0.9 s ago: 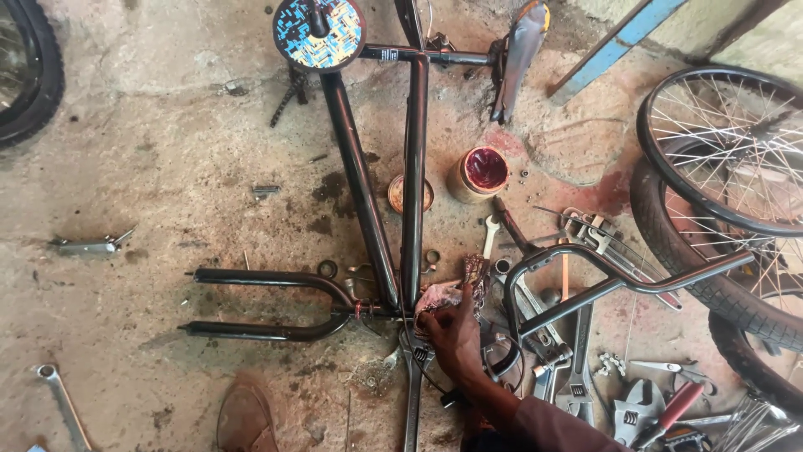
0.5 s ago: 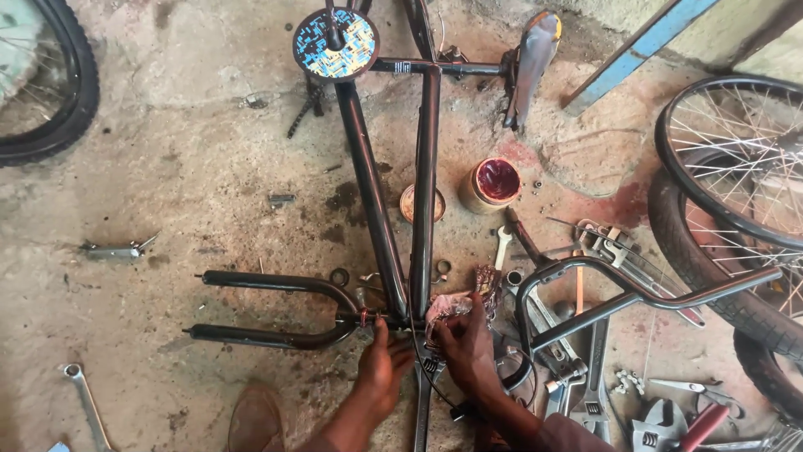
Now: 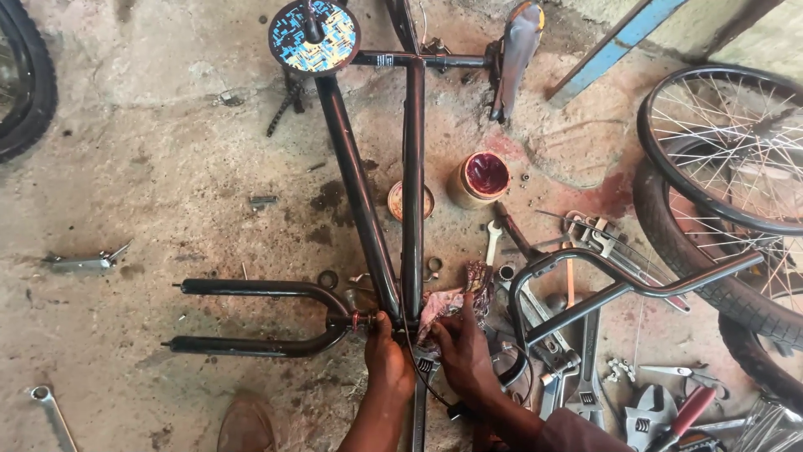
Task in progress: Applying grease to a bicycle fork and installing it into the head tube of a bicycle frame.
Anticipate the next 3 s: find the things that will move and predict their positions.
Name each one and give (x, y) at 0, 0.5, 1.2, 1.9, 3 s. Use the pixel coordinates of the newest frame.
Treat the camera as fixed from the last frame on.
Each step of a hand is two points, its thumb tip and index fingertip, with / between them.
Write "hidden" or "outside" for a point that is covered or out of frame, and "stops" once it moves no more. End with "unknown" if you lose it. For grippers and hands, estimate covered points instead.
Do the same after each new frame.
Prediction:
stained pink rag: (453, 298) (452, 299) (452, 301) (451, 303) (600, 207)
right hand: (435, 330)/(473, 291) (433, 334)/(470, 287) (437, 330)/(473, 287) (445, 323)/(475, 289) (635, 190)/(735, 151)

